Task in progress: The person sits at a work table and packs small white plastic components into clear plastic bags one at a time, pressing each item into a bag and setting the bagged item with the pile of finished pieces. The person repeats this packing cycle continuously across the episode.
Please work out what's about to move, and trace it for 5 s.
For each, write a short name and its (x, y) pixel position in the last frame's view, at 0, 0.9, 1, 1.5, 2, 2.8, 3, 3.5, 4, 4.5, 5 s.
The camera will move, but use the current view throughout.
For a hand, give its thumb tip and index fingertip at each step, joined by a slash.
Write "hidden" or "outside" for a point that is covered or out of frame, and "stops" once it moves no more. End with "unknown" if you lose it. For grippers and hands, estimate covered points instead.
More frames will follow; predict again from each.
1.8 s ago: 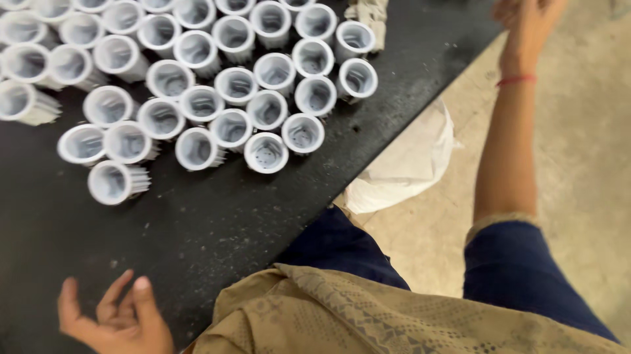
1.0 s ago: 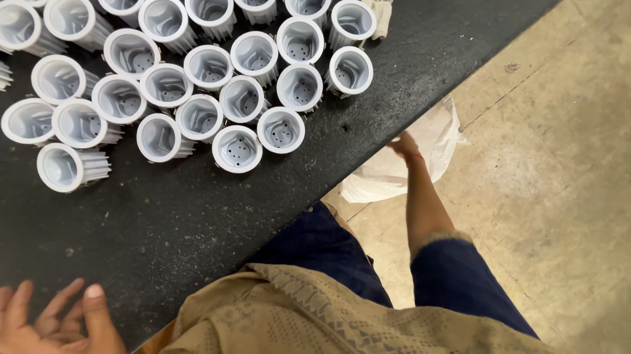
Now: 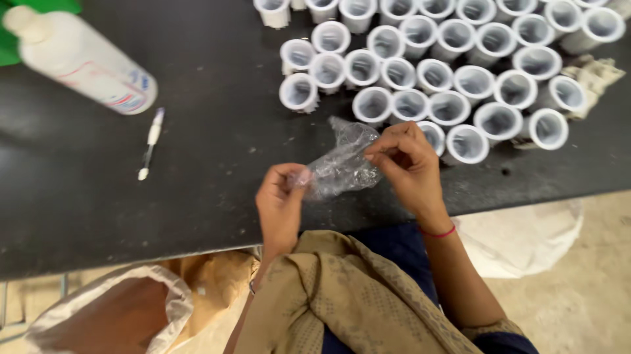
white ribbed plastic housing: (373, 105) (373, 105) (373, 105) (373, 105) (373, 105) (373, 105) (373, 105) (316, 170) (303, 165) (294, 176) (285, 170)
clear plastic bag: (343, 162) (300, 152) (306, 154) (328, 151) (324, 178) (266, 170) (263, 169) (258, 166) (262, 173) (298, 178) (303, 159)
left hand: (307, 176)/(304, 170) (264, 157)/(258, 151) (277, 159)/(271, 149) (366, 204)/(366, 191) (280, 151)/(279, 156) (298, 173)/(268, 143) (288, 166)/(271, 139) (283, 155)/(281, 149) (309, 183)/(304, 171) (280, 180)/(273, 148) (279, 166)/(279, 146)
right hand: (364, 155)/(366, 148) (326, 156)/(343, 140) (331, 160)/(351, 140) (340, 162)/(342, 122) (331, 193)/(318, 144) (300, 195)/(293, 143) (338, 158)/(325, 132) (334, 172)/(329, 169) (323, 174)/(315, 170) (306, 182)/(302, 178) (326, 224)/(347, 117)

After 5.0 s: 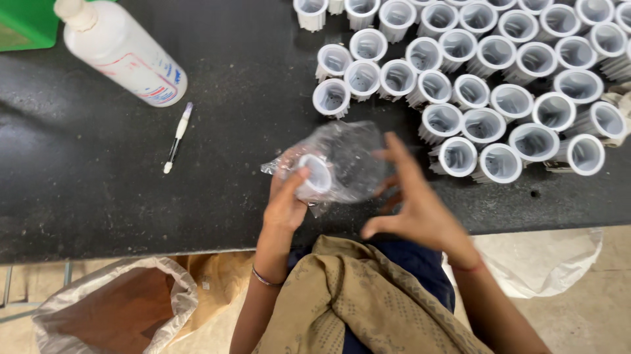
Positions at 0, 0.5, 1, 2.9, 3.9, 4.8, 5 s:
white ribbed plastic housing: (314, 175) (349, 190) (360, 193) hidden hidden hidden hidden
clear plastic bag: (333, 165) (340, 182) (343, 188) hidden hidden hidden hidden
clear plastic bag: hidden hidden hidden hidden outside (356, 176) (346, 174)
left hand: (310, 171)/(310, 151) (344, 188)/(339, 163) (351, 193)/(347, 173) (416, 222)/(416, 213) (434, 220)/(436, 209) (320, 165)/(324, 158) (309, 163)/(307, 159)
right hand: (359, 235)/(388, 128) (372, 178)/(367, 172) (369, 192)/(369, 174) outside outside (374, 184)/(366, 173) (358, 207)/(360, 155)

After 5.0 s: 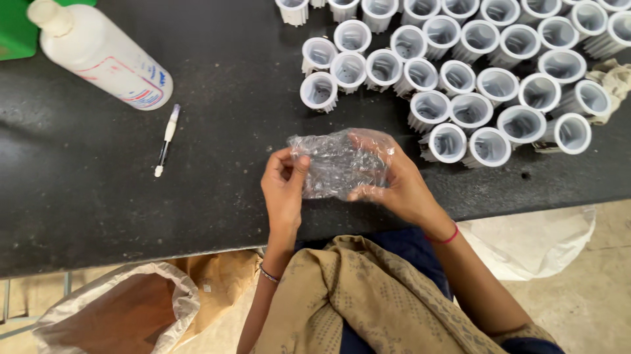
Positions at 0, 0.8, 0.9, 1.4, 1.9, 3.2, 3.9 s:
white ribbed plastic housing: (318, 91) (318, 91) (319, 91) (326, 171) (312, 161) (292, 163) (320, 164)
clear plastic bag: (340, 165) (254, 174) (247, 176) (253, 169) (267, 166) (311, 160) (322, 162)
left hand: (303, 157)/(301, 153) (286, 172)/(279, 155) (283, 168)/(278, 159) (297, 151)/(293, 144) (333, 168)/(332, 159) (283, 163)/(280, 142) (325, 172)/(315, 146)
right hand: (354, 197)/(353, 145) (323, 161)/(307, 143) (332, 126)/(316, 109) (341, 151)/(337, 163) (336, 166)/(325, 166) (353, 206)/(381, 118) (344, 187)/(337, 161)

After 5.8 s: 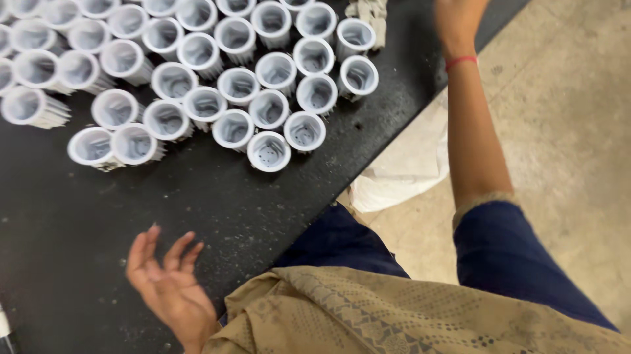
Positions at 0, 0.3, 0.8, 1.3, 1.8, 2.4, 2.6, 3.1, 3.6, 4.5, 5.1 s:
white ribbed plastic housing: (268, 151) (268, 151) (268, 151) (268, 151) (268, 151) (268, 151) (268, 151) (268, 151) (274, 149) (245, 243) (203, 226)
clear plastic bag: hidden hidden hidden (523, 75) (219, 204) (200, 242) (191, 250) (149, 267) (145, 268) (166, 272) (215, 228)
left hand: (152, 272)/(142, 239) (130, 271)/(128, 249) (137, 277)/(132, 259) (187, 230)/(177, 211) (170, 223)/(180, 214) (145, 250)/(158, 249) (141, 258)/(133, 263) (180, 257)/(163, 253) (176, 260)/(163, 230) (215, 253)/(204, 221) (164, 244)/(120, 233)

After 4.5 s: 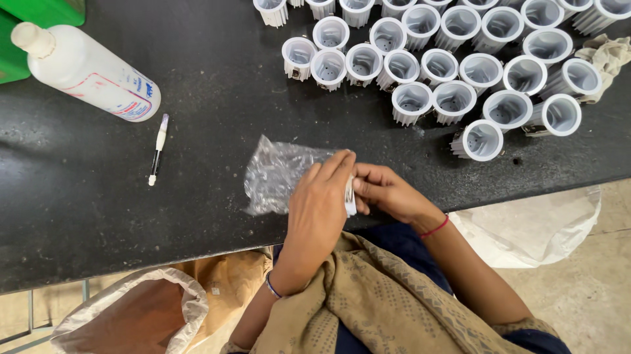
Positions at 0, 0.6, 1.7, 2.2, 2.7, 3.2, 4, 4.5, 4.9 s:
white ribbed plastic housing: (349, 196) (328, 161) (321, 166) (326, 169) (361, 164) outside hidden hidden hidden
clear plastic bag: (289, 177) (336, 169) (342, 173) (328, 169) (346, 158) outside hidden hidden hidden
left hand: (341, 185)/(349, 155) (311, 153)/(284, 125) (328, 175)/(314, 143) (325, 177)/(321, 144) (337, 173)/(339, 135) (303, 163)/(300, 138) (267, 155)/(261, 138) (259, 175)/(252, 161) (323, 157)/(317, 142)
right hand: (353, 180)/(343, 185) (345, 179)/(336, 169) (344, 201)/(380, 116) (344, 179)/(344, 161) (370, 182)/(364, 165) outside (522, 210)/(524, 201) (476, 202)/(478, 201) outside

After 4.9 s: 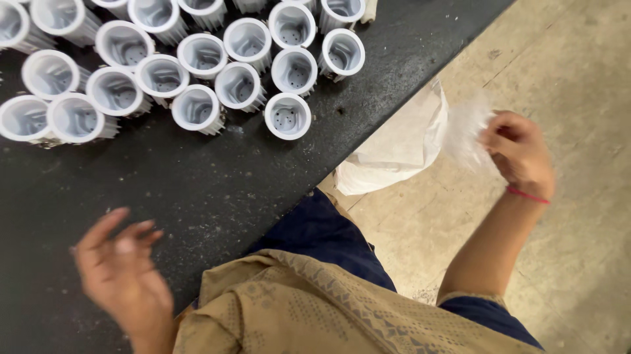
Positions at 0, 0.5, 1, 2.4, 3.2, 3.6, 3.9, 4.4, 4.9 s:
white ribbed plastic housing: (197, 109) (197, 109) (197, 109) (197, 109) (198, 118) (186, 215) (166, 201) (159, 211) (125, 233)
clear plastic bag: (469, 135) (166, 230) (95, 269) (122, 246) (74, 258) (68, 253) (88, 239) (111, 241) (133, 234)
left hand: (129, 233)/(113, 217) (126, 237)/(139, 233) (64, 282)/(57, 292) (68, 263)/(66, 272) (111, 234)/(87, 229) (123, 230)/(116, 222) (146, 230)/(138, 221) (56, 258)/(26, 241) (119, 244)/(104, 210)
right hand: (477, 136)/(477, 130) (212, 203)/(217, 176) (174, 252)/(151, 250) (171, 266)/(118, 215) (203, 139)/(194, 125) (181, 193)/(183, 197) (184, 197)/(181, 198) (185, 207)/(176, 207) (162, 240)/(145, 222)

